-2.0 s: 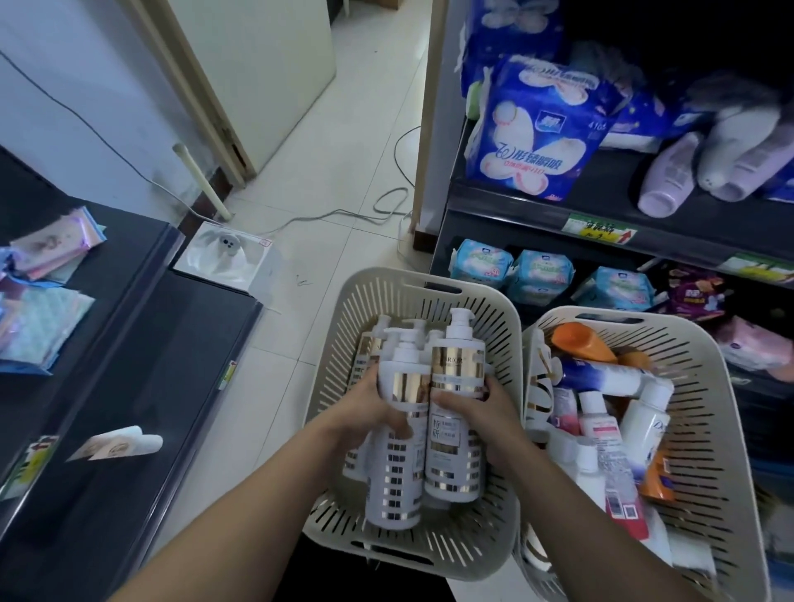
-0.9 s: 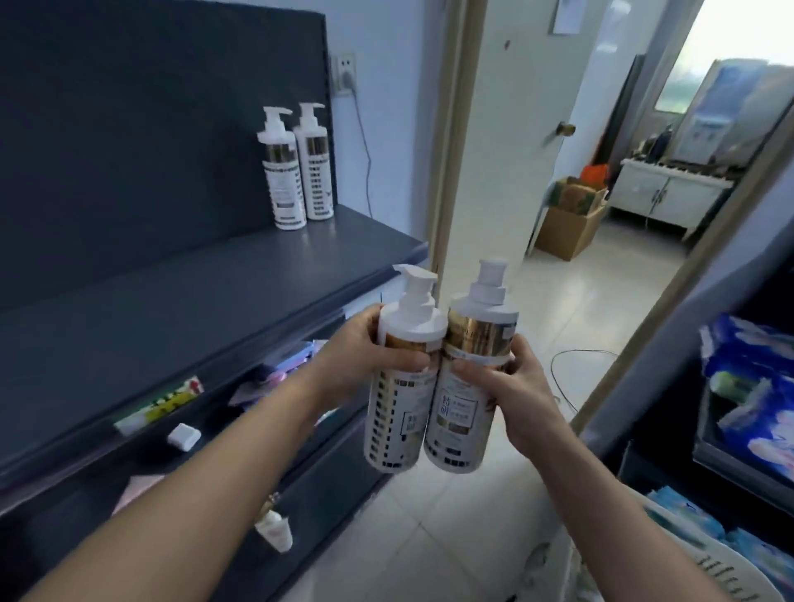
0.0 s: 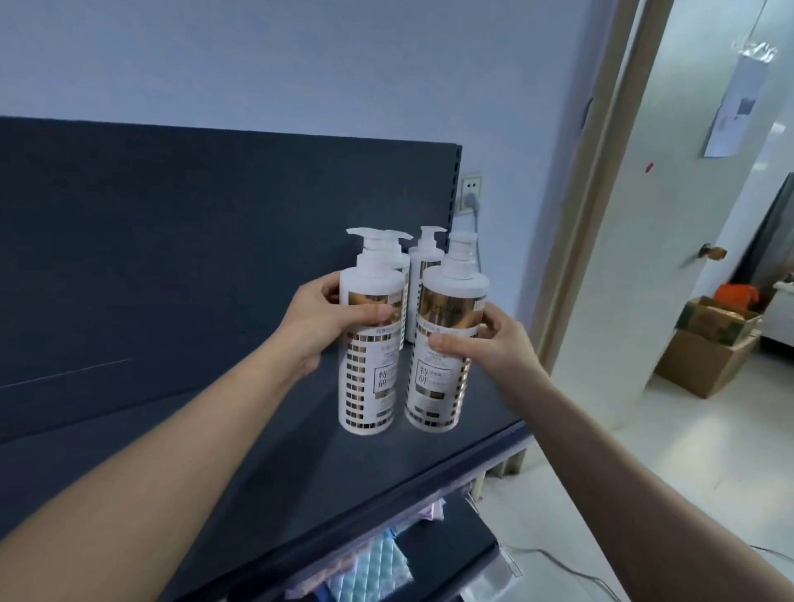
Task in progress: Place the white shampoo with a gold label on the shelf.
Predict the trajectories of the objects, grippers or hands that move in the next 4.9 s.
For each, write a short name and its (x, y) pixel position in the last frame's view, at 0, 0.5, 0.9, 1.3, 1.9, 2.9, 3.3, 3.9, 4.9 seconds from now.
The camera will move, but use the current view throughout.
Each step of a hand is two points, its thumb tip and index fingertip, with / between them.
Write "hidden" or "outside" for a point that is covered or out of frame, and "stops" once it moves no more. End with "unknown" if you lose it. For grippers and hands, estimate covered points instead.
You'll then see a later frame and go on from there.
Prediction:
white pump shampoo bottle with gold label: (370, 344) (372, 310) (365, 300) (367, 298) (366, 296) (371, 318) stops
white pump shampoo bottle with gold label: (444, 344) (451, 310) (445, 304) (446, 300) (448, 299) (447, 307) stops
left hand: (390, 315)/(379, 280) (377, 297)/(353, 268) (367, 291)/(344, 263) (373, 304)/(345, 277) (369, 304)/(347, 278) (376, 393)/(362, 360) (452, 489)/(453, 436) outside outside
right hand: (431, 345)/(448, 317) (438, 319)/(444, 302) (433, 315)/(441, 296) (433, 310)/(443, 287) (434, 315)/(448, 298) (467, 404)/(476, 370) (554, 560)/(578, 505) outside unknown

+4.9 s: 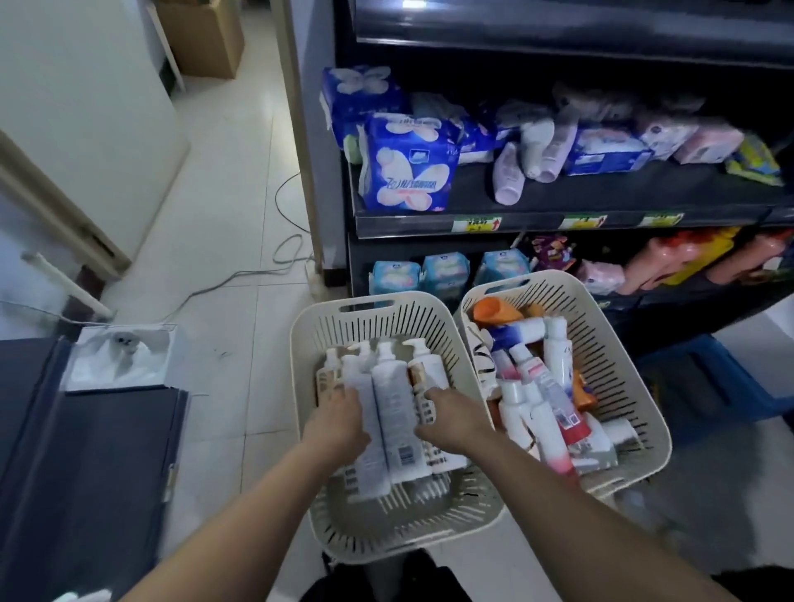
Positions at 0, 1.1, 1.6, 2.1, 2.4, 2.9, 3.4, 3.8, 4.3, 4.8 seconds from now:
white pump shampoo bottle with gold label: (365, 432) (362, 446) (363, 457) (366, 459) (364, 461) (366, 435) (319, 386) outside hidden hidden
white pump shampoo bottle with gold label: (397, 416) (396, 421) (405, 451) (406, 452) (406, 451) (413, 445) (377, 362) (142, 350) hidden hidden
left hand: (372, 433)/(360, 390) (365, 413)/(358, 416) (364, 412)/(359, 420) (379, 400)/(355, 416) (377, 418)/(362, 417) (382, 411)/(354, 392) (326, 372)/(294, 344) outside unknown
right hand: (416, 428)/(424, 399) (381, 372)/(400, 356) (385, 383)/(393, 372) (373, 398)/(381, 378) (385, 408)/(391, 371) (393, 430)/(390, 391) (345, 360)/(356, 307) (47, 350)/(101, 250) unknown

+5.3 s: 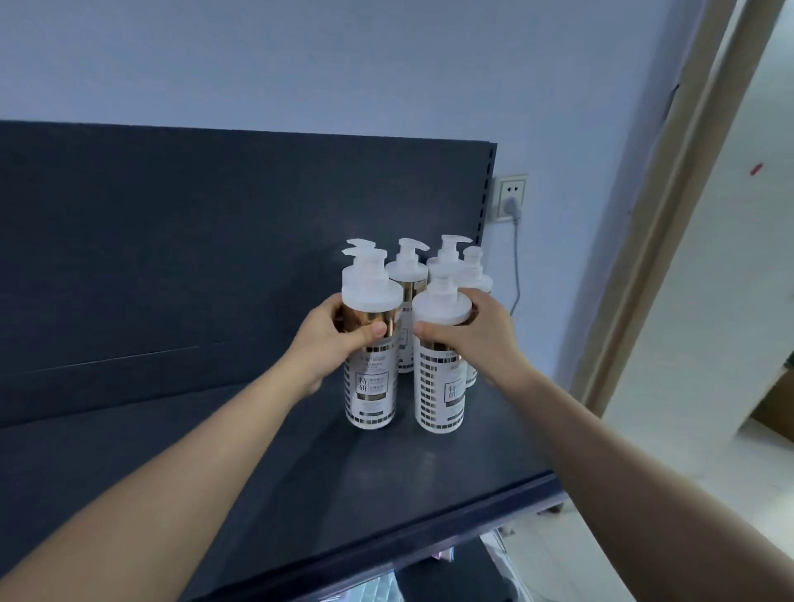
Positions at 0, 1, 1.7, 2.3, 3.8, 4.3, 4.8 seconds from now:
white pump shampoo bottle with gold label: (371, 349) (388, 340) (382, 333) (358, 336) stops
white pump shampoo bottle with gold label: (440, 356) (445, 324) (432, 317) (385, 328) stops
left hand: (383, 326)/(369, 297) (397, 360)/(371, 319) (389, 360)/(372, 324) (366, 402)/(348, 362) unknown
right hand: (413, 329)/(437, 302) (407, 343)/(440, 322) (400, 332)/(436, 308) (431, 378)/(448, 342) unknown

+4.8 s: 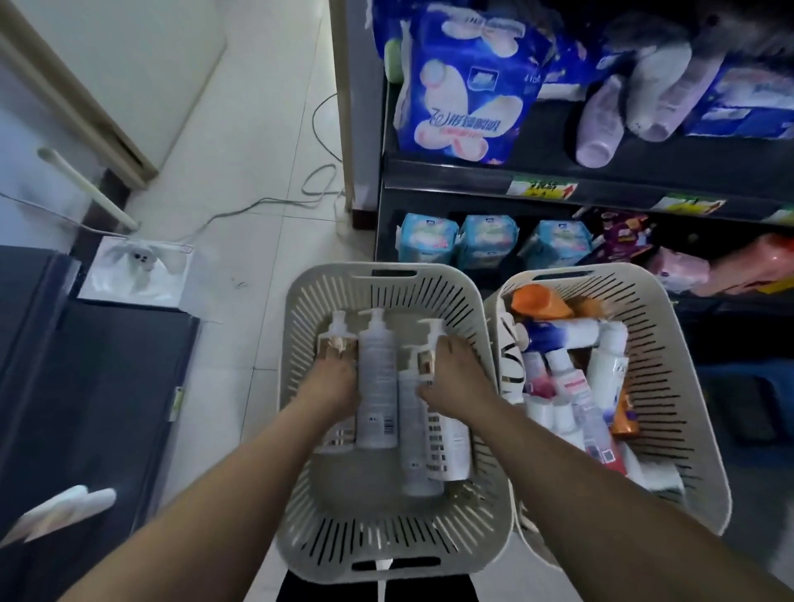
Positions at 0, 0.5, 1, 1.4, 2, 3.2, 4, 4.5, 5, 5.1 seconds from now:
white pump shampoo bottle with gold label: (336, 387) (334, 396) (343, 436) (357, 419) (283, 389) hidden hidden hidden hidden hidden
white pump shampoo bottle with gold label: (445, 410) (444, 422) (428, 453) (416, 450) (384, 444) hidden hidden outside outside outside
left hand: (359, 387)/(346, 345) (360, 338)/(345, 317) (368, 389)/(340, 368) (384, 387)/(369, 373) (268, 392)/(270, 312) unknown
right hand: (414, 387)/(439, 340) (414, 375)/(443, 313) (384, 422)/(431, 360) (387, 426)/(410, 392) (356, 430)/(373, 342) unknown

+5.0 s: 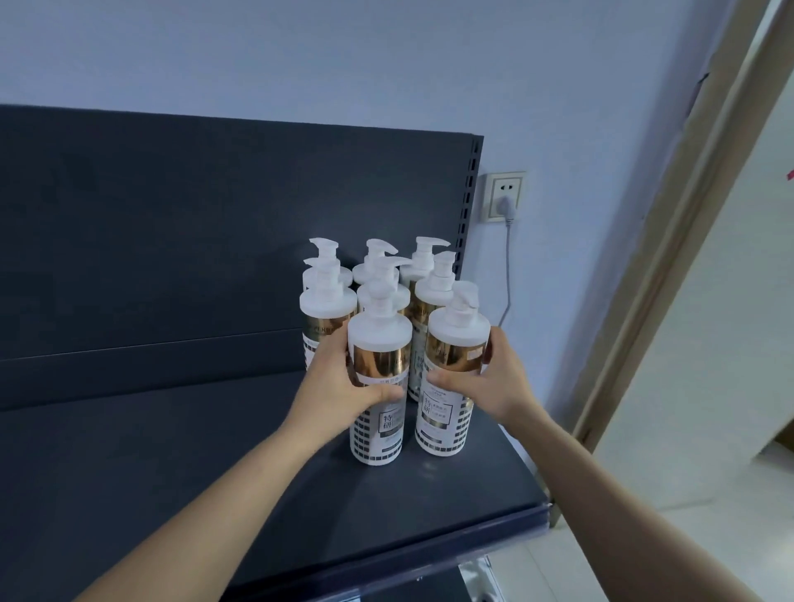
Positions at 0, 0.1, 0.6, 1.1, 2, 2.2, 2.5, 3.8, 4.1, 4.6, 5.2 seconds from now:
white pump shampoo bottle with gold label: (378, 382) (380, 382) (391, 375) (398, 349) stops
white pump shampoo bottle with gold label: (450, 377) (452, 377) (451, 366) (456, 356) stops
left hand: (407, 389)/(383, 329) (407, 387)/(376, 333) (408, 380)/(386, 328) (393, 387)/(361, 309) outside unknown
right hand: (429, 377)/(464, 334) (433, 376)/(465, 338) (441, 369)/(458, 333) (448, 401)/(491, 352) unknown

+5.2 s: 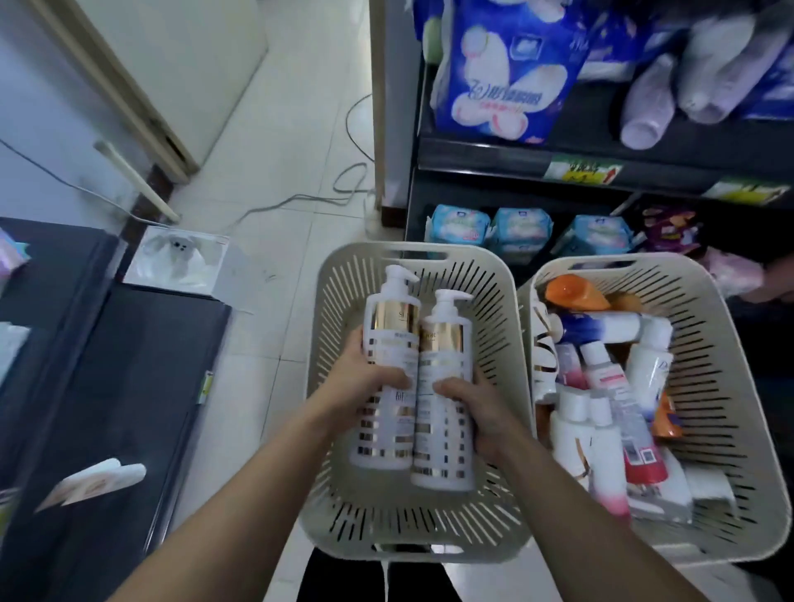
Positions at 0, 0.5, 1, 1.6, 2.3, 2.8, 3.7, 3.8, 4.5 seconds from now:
white pump shampoo bottle with gold label: (387, 376) (188, 406) outside hidden hidden outside outside outside outside
white pump shampoo bottle with gold label: (443, 397) (297, 380) outside hidden outside outside outside outside outside
left hand: (410, 388)/(393, 336) (189, 383)/(219, 332) unknown
right hand: (427, 390)/(430, 362) (232, 388)/(246, 322) unknown

